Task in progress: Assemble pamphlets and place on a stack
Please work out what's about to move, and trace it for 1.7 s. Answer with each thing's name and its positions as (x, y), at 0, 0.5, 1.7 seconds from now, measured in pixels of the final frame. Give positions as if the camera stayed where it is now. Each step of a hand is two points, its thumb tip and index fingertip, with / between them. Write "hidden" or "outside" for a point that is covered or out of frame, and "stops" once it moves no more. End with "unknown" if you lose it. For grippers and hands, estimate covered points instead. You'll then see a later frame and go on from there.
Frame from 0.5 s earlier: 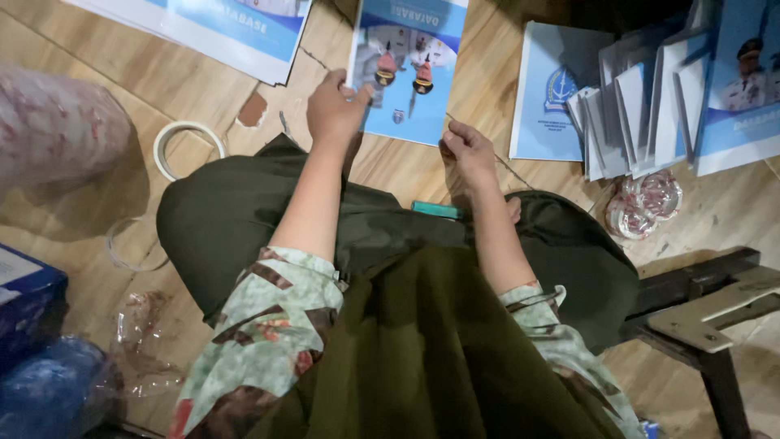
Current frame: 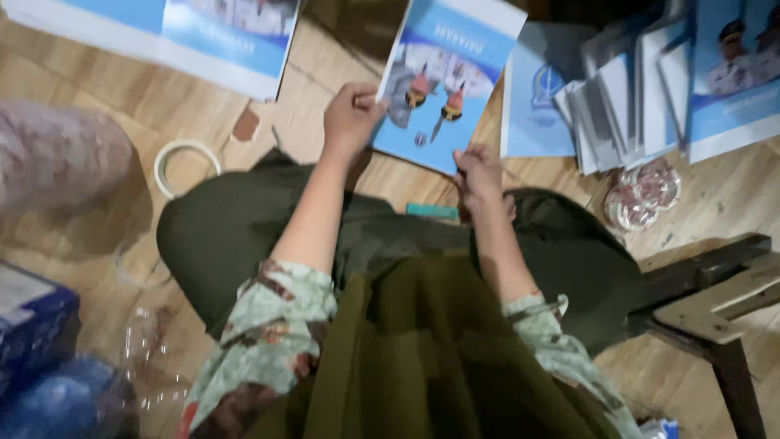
blue folded pamphlet: (445, 79) (436, 77) (427, 91)
left hand: (387, 111)/(375, 99) (399, 112)/(377, 96) (387, 124)/(371, 126)
right hand: (456, 156)/(465, 157) (452, 151)/(459, 150) (448, 153)/(454, 129)

